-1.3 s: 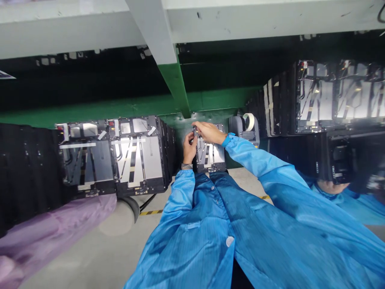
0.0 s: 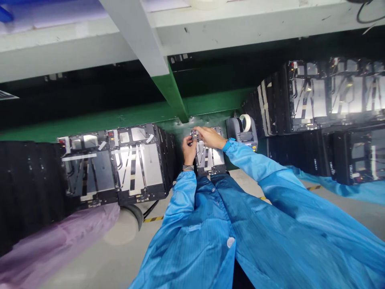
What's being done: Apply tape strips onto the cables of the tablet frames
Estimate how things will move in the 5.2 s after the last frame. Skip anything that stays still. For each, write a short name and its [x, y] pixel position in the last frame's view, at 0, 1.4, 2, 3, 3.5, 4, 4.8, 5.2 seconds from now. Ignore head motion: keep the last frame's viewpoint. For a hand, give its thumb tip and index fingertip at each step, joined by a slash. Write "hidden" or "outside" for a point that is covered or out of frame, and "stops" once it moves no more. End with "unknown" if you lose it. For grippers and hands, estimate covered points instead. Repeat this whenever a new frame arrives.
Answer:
black and silver tablet frame: [210, 153] [210, 151] [209, 150] [209, 150] [208, 150] [208, 150] [89, 176] [81, 172]
left hand: [196, 138]/[193, 137] [196, 139]/[192, 136] [197, 138]/[193, 134] [196, 138]/[197, 136] [198, 138]/[196, 135] [204, 161]/[196, 152] [41, 214]/[33, 195] [45, 195]/[40, 182]
right hand: [202, 137]/[193, 130] [199, 142]/[197, 134] [202, 143]/[199, 140] [205, 145]/[198, 138] [213, 145]/[207, 139] [223, 161]/[223, 153] [127, 207]/[118, 176] [107, 198]/[108, 187]

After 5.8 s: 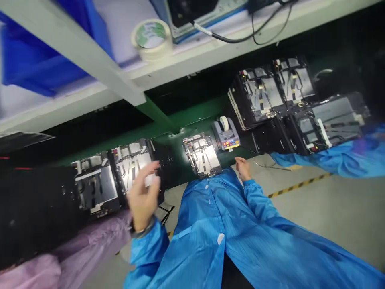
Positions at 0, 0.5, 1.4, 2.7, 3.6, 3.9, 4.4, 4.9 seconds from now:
short white tape strip: hidden [232, 150] hidden [197, 118] [198, 126] [198, 126] [196, 123] [198, 116]
left hand: [157, 176]/[156, 163] [195, 158]/[193, 154] [197, 166]/[194, 166] [203, 141]/[195, 133] stops
right hand: [236, 155]/[236, 159] [233, 151]/[233, 152] [217, 163]/[225, 153] [203, 135]/[200, 118] [206, 137]/[198, 128] [205, 138]/[198, 127] [204, 139]/[199, 125] [203, 134]/[199, 117]

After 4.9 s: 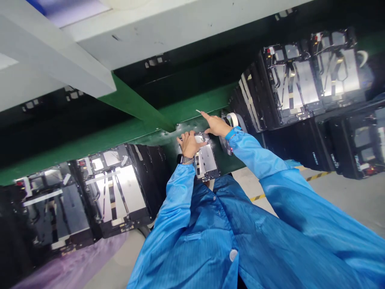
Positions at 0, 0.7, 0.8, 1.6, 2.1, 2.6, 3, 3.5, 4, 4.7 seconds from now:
short white tape strip: [199, 112] [183, 139] [181, 139] [178, 138] [176, 137] [180, 141] [184, 145] [185, 149] hidden hidden
left hand: [205, 141]/[196, 134] [177, 149]/[174, 146] [181, 150]/[177, 147] [184, 149]/[181, 147] [184, 149]/[182, 147] [185, 148]/[181, 148] [185, 148]/[179, 145] [185, 148]/[185, 145] stops
right hand: [204, 134]/[200, 113] [193, 150]/[183, 137] [192, 148]/[180, 139] [191, 148]/[179, 140] [189, 144]/[175, 138] [190, 144]/[177, 139] [187, 154]/[185, 147] [188, 153]/[186, 149] [189, 157]/[185, 158] [196, 152]/[189, 146]

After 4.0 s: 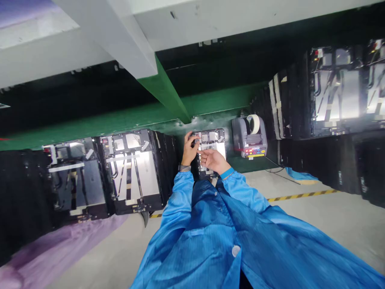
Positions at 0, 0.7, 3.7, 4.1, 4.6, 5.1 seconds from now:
black and silver tablet frame: [210, 153] [212, 153] [68, 182] stops
short white tape strip: hidden hidden [257, 160] [260, 163] [241, 133] [216, 112]
right hand: [202, 152]/[198, 152] [209, 148]/[203, 141] [256, 160]/[256, 162] [253, 162]/[258, 165] [245, 139]/[251, 126] [220, 134]/[218, 113]

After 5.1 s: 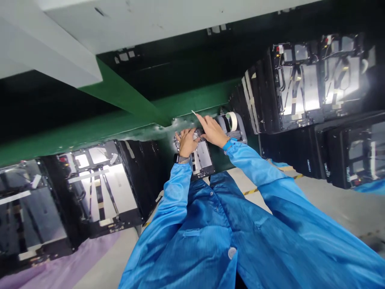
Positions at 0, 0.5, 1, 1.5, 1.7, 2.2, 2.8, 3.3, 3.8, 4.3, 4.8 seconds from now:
short white tape strip: [194, 112] [194, 117] [194, 121] [191, 117] [193, 113] [200, 112] [186, 122] [173, 131] [177, 138] [180, 145] [181, 146]
left hand: [199, 137]/[197, 128] [198, 137]/[196, 129] [198, 137]/[196, 130] [198, 136]/[196, 130] [199, 136]/[196, 130] [198, 136]/[193, 128] [177, 149]/[175, 145] [180, 145]/[176, 143] [180, 145]/[176, 143] [180, 145]/[175, 142] [180, 145]/[174, 140]
right hand: [201, 135]/[196, 114] [205, 133]/[196, 119] [203, 137]/[194, 123] [200, 138]/[194, 120] [200, 138]/[195, 115] [202, 136]/[202, 114] [188, 145]/[179, 134] [186, 142]/[174, 131] [185, 143]/[175, 134] [182, 153]/[181, 146] [182, 154]/[180, 146]

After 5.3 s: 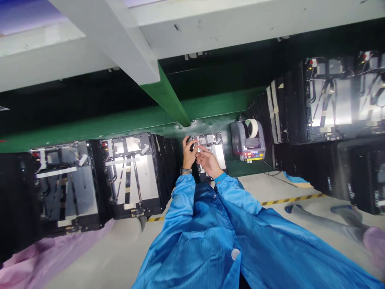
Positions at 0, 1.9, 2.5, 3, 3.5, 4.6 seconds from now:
black and silver tablet frame: [209, 157] [145, 188] [48, 202] [48, 202] [48, 202] [57, 198]
left hand: [198, 145]/[198, 143] [127, 211]/[100, 190] [55, 213]/[5, 208] [200, 158]/[196, 152] unknown

